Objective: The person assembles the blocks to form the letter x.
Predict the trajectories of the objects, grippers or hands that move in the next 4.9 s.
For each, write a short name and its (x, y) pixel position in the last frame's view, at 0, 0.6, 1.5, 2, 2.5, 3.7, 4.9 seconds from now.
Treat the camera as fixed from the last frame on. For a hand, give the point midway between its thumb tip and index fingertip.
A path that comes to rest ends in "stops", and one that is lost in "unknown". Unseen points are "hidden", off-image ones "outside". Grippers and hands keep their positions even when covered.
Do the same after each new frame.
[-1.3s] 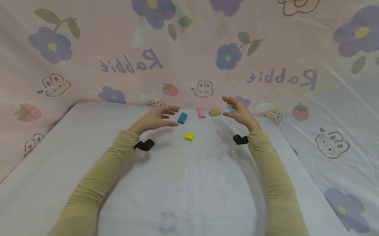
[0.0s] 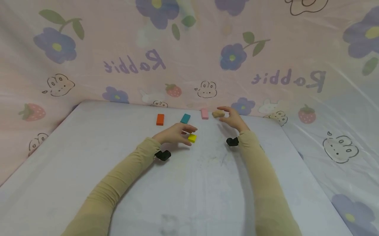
natural wood block: (218, 114) (217, 115) (217, 115) (218, 117) (218, 118) (219, 120) (219, 123)
right hand: (221, 113) (218, 115) (219, 116) (219, 117) (219, 118) (220, 121) (219, 123)

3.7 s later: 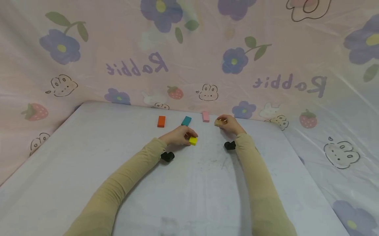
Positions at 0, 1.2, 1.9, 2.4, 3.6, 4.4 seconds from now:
yellow square block: (193, 141) (190, 140) (190, 143) (191, 148) (193, 150) (194, 150)
natural wood block: (220, 123) (220, 126) (214, 140) (209, 150) (203, 156) (204, 158)
left hand: (196, 141) (192, 140) (193, 144) (194, 148) (195, 150) (193, 147)
right hand: (221, 123) (220, 126) (214, 140) (209, 150) (203, 158) (209, 160)

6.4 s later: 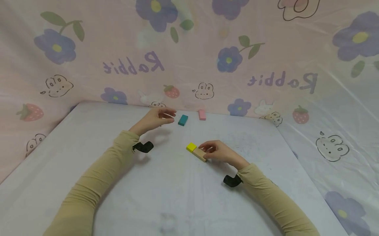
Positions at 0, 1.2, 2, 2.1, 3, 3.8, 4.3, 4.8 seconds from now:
orange block: (159, 120) (159, 120) (159, 119) (159, 119) (160, 120) (161, 121) (159, 119) (166, 129)
left hand: (176, 117) (162, 114) (162, 118) (162, 118) (159, 120) (161, 122) (162, 120) (169, 129)

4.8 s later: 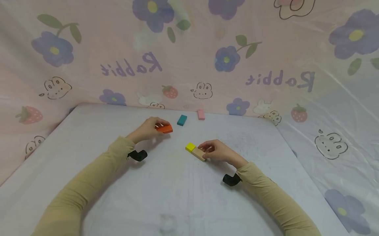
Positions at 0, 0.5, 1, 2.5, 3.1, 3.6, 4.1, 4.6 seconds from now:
orange block: (165, 129) (172, 139) (177, 148) (179, 155) (181, 155) stops
left hand: (167, 130) (175, 140) (180, 149) (181, 157) (180, 157) (181, 157) stops

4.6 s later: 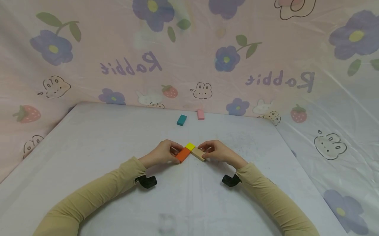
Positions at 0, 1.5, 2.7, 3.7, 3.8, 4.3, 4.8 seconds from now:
right hand: (202, 153) (202, 153) (210, 113) (206, 116) stops

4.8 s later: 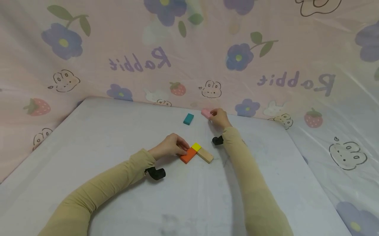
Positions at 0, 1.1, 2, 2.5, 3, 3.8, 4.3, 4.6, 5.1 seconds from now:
pink block: (207, 114) (208, 123) (209, 123) (211, 123) (208, 130) (204, 141) stops
right hand: (212, 115) (211, 121) (210, 123) (211, 123) (209, 130) (205, 141) stops

